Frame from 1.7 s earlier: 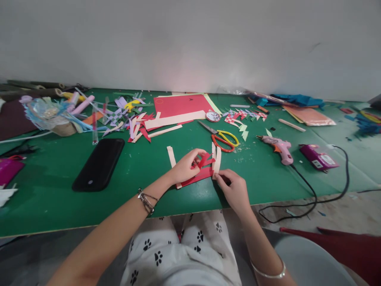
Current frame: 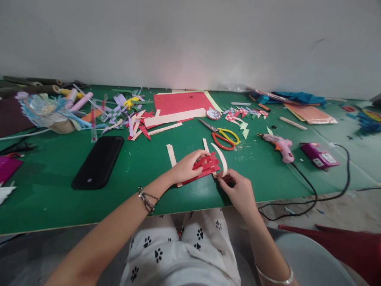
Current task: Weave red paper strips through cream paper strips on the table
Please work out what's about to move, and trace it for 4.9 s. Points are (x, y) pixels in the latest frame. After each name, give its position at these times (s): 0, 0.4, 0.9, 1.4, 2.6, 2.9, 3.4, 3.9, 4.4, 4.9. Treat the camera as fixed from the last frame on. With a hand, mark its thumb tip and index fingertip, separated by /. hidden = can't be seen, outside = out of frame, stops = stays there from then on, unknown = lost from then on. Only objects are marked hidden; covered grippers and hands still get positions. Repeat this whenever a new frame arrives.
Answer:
cream paper strip: (174, 165) (174, 165) (174, 165) (174, 165) (174, 165) (174, 165) (175, 162) (173, 154) (175, 167) (175, 168)
cream paper strip: (224, 161) (223, 162) (212, 161) (213, 159) (210, 158) stops
left hand: (201, 168)/(210, 157) (201, 166)/(211, 159) (200, 166)/(211, 157) (203, 157)/(208, 157) (205, 161)/(203, 164) (206, 162)/(201, 161) (204, 161)/(203, 164) (190, 165)/(190, 165) (192, 166)/(190, 165) (195, 166)/(207, 163)
right hand: (220, 179)/(217, 179) (218, 178)/(216, 180) (213, 174)/(210, 177) (213, 174)/(211, 177) (210, 143)/(204, 137) (207, 146)/(200, 139) stops

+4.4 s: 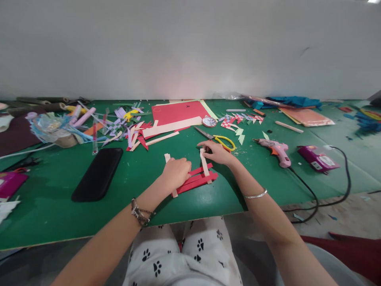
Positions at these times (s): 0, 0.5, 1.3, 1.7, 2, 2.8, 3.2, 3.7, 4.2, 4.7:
red paper strip: (193, 172) (189, 174) (187, 174) (189, 174) (192, 171) (188, 170) (184, 174) (188, 171) (189, 168) (189, 165)
left hand: (188, 174)/(186, 173) (191, 174)/(203, 171) (189, 174)/(189, 175) (189, 173)/(191, 174) (189, 173)/(201, 166) (193, 176)/(199, 162) (192, 167)/(195, 157) (190, 168)/(193, 167) (190, 169)/(195, 156) (190, 167)/(193, 157)
right hand: (204, 154)/(197, 147) (203, 154)/(197, 149) (203, 154)/(197, 150) (204, 153)/(196, 147) (200, 152)/(195, 148) (194, 154)/(192, 148) (193, 152)/(192, 148) (196, 152)/(197, 150) (198, 148)/(200, 148) (207, 147)/(209, 148)

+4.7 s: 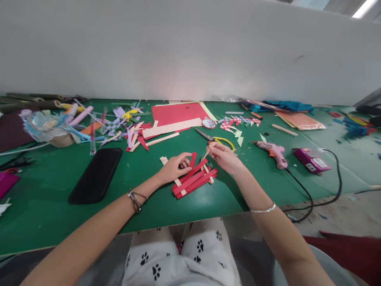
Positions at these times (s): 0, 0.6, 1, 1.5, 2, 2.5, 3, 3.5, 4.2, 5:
cream paper strip: (205, 162) (202, 163) (203, 161) (203, 160) (202, 160) (203, 164) (206, 173) (206, 172) (205, 170) (209, 170)
red paper strip: (190, 166) (188, 166) (187, 165) (186, 164) (186, 165) (189, 166) (188, 174) (189, 175) (191, 175) (193, 174)
left hand: (192, 168)/(194, 158) (191, 169)/(187, 169) (189, 168)/(187, 170) (189, 168)/(188, 169) (189, 168)/(187, 169) (191, 171)/(192, 170) (193, 171)/(199, 168) (195, 174)/(201, 166) (199, 181)/(203, 169) (196, 175)/(200, 170)
right hand: (208, 149)/(210, 149) (206, 151)/(207, 152) (210, 149)/(212, 150) (206, 150)/(207, 156) (204, 154)/(204, 147) (202, 154)/(203, 160) (199, 157)/(196, 159) (205, 154)/(202, 156) (207, 158)/(206, 159) (221, 163)/(220, 165)

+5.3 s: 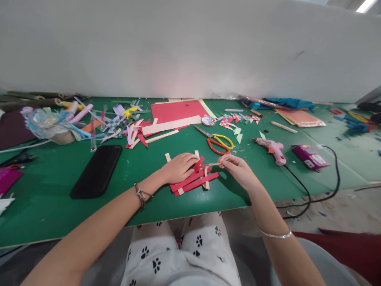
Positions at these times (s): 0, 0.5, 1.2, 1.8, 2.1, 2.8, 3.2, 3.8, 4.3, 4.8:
cream paper strip: (174, 174) (174, 174) (174, 174) (174, 174) (174, 174) (174, 174) (174, 174) (173, 166) (176, 175) (176, 173)
cream paper strip: (201, 169) (201, 169) (201, 169) (201, 169) (201, 169) (198, 170) (197, 171) (188, 170) (187, 170) (183, 171)
cream paper strip: (208, 166) (207, 166) (207, 168) (202, 172) (202, 172) (201, 171) (200, 171) (191, 170) (191, 170) (187, 171)
red paper strip: (193, 169) (193, 170) (194, 169) (191, 174) (191, 175) (200, 172) (198, 172) (198, 172) (198, 172) (184, 177)
red paper strip: (190, 178) (190, 178) (190, 178) (190, 178) (190, 178) (190, 178) (190, 178) (190, 178) (190, 178) (183, 184)
red paper strip: (196, 184) (196, 184) (196, 184) (196, 184) (196, 184) (196, 184) (196, 184) (196, 184) (196, 184) (189, 187)
left hand: (194, 170)/(198, 166) (194, 170)/(197, 168) (194, 170)/(196, 170) (195, 169)/(196, 169) (196, 164)/(198, 167) (207, 191)/(203, 166) (207, 190)/(201, 166) (197, 189)/(191, 165) (180, 191)/(172, 169) (184, 190)/(179, 168)
right hand: (222, 162)/(221, 163) (220, 161)/(219, 162) (216, 158)/(216, 160) (204, 156)/(201, 145) (215, 168)/(205, 160) (207, 180)/(200, 168) (208, 180)/(201, 168) (208, 180)/(201, 169) (202, 186)/(195, 170) (192, 189)/(183, 176)

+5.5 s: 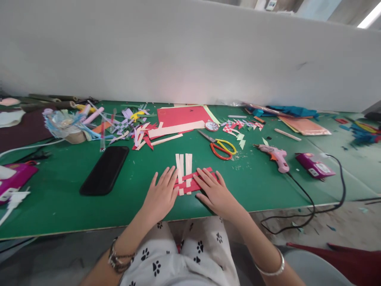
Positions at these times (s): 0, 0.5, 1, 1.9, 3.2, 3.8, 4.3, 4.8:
cream paper strip: (180, 174) (180, 172) (179, 171) (179, 172) (180, 170) (181, 168) stops
cream paper strip: (187, 173) (188, 171) (188, 171) (188, 171) (187, 168) (188, 157) stops
cream paper strip: (190, 173) (190, 171) (190, 171) (190, 171) (190, 168) (192, 157) stops
left hand: (177, 186)/(179, 171) (187, 192)/(189, 175) (187, 190)/(188, 174) (183, 194)/(185, 188) (179, 191)/(181, 190) (178, 208)/(182, 190) stops
right hand: (196, 193)/(192, 177) (195, 203)/(191, 184) (197, 204)/(195, 189) (189, 193)/(191, 190) (191, 187)/(188, 183) (186, 175)/(180, 169) (186, 174)/(182, 169) (186, 173)/(182, 171)

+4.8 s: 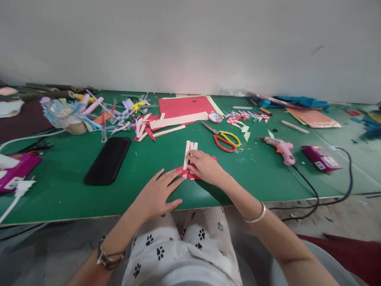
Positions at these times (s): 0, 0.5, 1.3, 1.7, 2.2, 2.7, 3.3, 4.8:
red paper strip: (188, 171) (188, 171) (188, 171) (188, 171) (188, 171) (188, 171) (188, 171) (197, 169)
left hand: (181, 200)/(185, 180) (182, 202)/(185, 180) (181, 200)/(184, 176) (183, 203)/(184, 177) (182, 203)/(184, 177) (183, 206)/(186, 179) (182, 205)/(185, 178) (187, 176)/(191, 161)
right hand: (189, 165)/(185, 163) (188, 164)/(184, 156) (182, 150)/(178, 142) (181, 153)/(185, 157) (182, 151)/(184, 156) (181, 152)/(183, 156) (184, 147)/(184, 146) (205, 167)/(206, 170)

